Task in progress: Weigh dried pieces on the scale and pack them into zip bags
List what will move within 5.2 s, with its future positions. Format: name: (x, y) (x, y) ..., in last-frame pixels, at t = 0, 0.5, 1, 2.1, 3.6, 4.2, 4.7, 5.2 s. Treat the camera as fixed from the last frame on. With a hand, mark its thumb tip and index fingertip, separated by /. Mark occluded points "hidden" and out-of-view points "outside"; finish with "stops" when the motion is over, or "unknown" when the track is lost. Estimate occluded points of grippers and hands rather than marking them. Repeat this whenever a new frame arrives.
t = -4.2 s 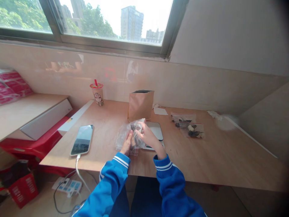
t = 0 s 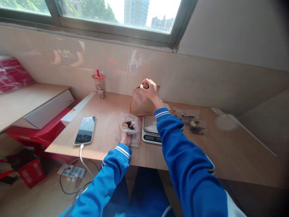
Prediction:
bunch of dried slices and stems: (129, 125) (129, 126) (129, 126) (131, 128) (135, 124) (137, 124) (136, 127) (139, 122)
left hand: (124, 122)/(128, 119) (124, 122)/(129, 120) (124, 122)/(129, 120) (122, 123)/(131, 118) (125, 122)/(134, 120) (124, 123)/(134, 120) (123, 123)/(130, 119) (122, 123)/(133, 120)
right hand: (142, 86)/(142, 85) (144, 85)/(144, 88) (142, 87)/(147, 93) (132, 133)/(129, 130) (131, 128)/(136, 128) (132, 132)/(132, 129) (132, 135)/(130, 129) (135, 123)/(137, 116)

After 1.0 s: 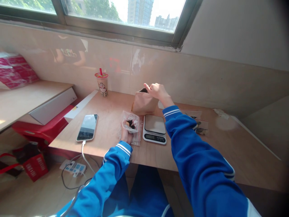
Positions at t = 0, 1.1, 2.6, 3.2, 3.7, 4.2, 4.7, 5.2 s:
bunch of dried slices and stems: (130, 124) (132, 127) (137, 122) (138, 123) (137, 125) (140, 121) (145, 114) (137, 116)
right hand: (145, 86)/(149, 92) (133, 131)/(130, 128) (133, 126)/(137, 127) (134, 130)/(134, 128) (133, 133)/(131, 128) (136, 121)/(138, 115) (144, 111)/(147, 110) (134, 117)/(135, 115)

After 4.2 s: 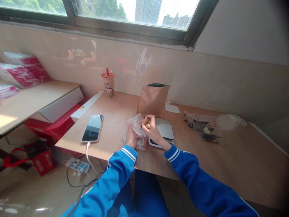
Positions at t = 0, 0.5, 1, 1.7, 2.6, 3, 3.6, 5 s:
bunch of dried slices and stems: (147, 125) (152, 118) (143, 119) (158, 101) (158, 89) hidden hidden hidden
left hand: (129, 123)/(140, 121) (130, 123)/(137, 120) (132, 123)/(138, 121) (135, 123)/(138, 120) (138, 124)/(138, 120) (135, 124)/(136, 120) (139, 124)/(142, 124) (135, 123)/(130, 116)
right hand: (143, 125)/(145, 118) (151, 114)/(154, 113) (140, 120)/(142, 118) (156, 98)/(159, 99) (152, 88)/(155, 90) (150, 88)/(154, 95) (149, 120)/(146, 121) (196, 136)/(205, 131)

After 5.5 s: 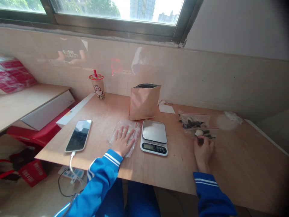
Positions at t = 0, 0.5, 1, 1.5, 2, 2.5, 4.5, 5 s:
clear zip bag with red seal: (126, 135) (116, 135) stops
clear zip bag with red seal: (203, 136) (200, 161) (130, 172) (135, 155) (157, 172) (148, 154) hidden (130, 131)
handful of pale and dark dried pieces: (200, 134) (195, 157) (132, 172) (143, 164) (152, 156) (143, 148) (146, 84) (146, 86)
left hand: (133, 140)/(133, 130) (129, 128)/(129, 124) (138, 143)/(134, 145) (142, 144)/(140, 150) (136, 142)/(134, 151) (136, 138)/(146, 135) unknown
right hand: (196, 139)/(198, 138) (209, 153)/(211, 156) (166, 137)/(166, 135) (142, 150)/(142, 151) (178, 143)/(177, 148) (165, 142)/(162, 140) (144, 83)/(146, 78) (143, 86)/(144, 84)

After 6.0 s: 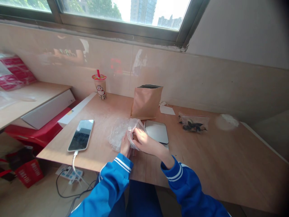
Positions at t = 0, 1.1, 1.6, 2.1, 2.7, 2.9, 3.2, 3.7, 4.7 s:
clear zip bag with red seal: (135, 133) (134, 132) (135, 132) (141, 138) (153, 142) (157, 140) (158, 152) (149, 160) (129, 130)
bunch of dried slices and stems: (135, 136) (148, 86) (153, 89) hidden hidden hidden hidden hidden hidden
left hand: (133, 131)/(134, 131) (128, 129)/(133, 128) (127, 129)/(133, 128) (133, 131)/(140, 130) (143, 135)/(143, 135) (146, 137)/(147, 136) (153, 148)/(151, 139) (136, 132)/(139, 139) (122, 130)/(118, 127)
right hand: (135, 139)/(130, 139) (148, 85)/(147, 84) (151, 88)/(150, 89) (146, 125)/(143, 120) (166, 133)/(167, 132) (169, 139)/(165, 134) (172, 139)/(163, 137) (169, 140)/(157, 139) (182, 147)/(177, 150)

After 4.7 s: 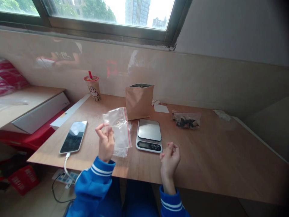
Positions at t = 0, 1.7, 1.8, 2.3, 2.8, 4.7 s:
clear zip bag with red seal: (118, 128) (114, 140) stops
clear zip bag of dark dried pieces: (186, 121) (146, 154) (141, 151) (133, 142) (151, 145) (122, 137)
left hand: (113, 129)/(109, 126) (141, 153)/(138, 155) (140, 151)/(136, 152) (138, 150)/(139, 152) (132, 148)/(130, 156) (116, 127)/(123, 133)

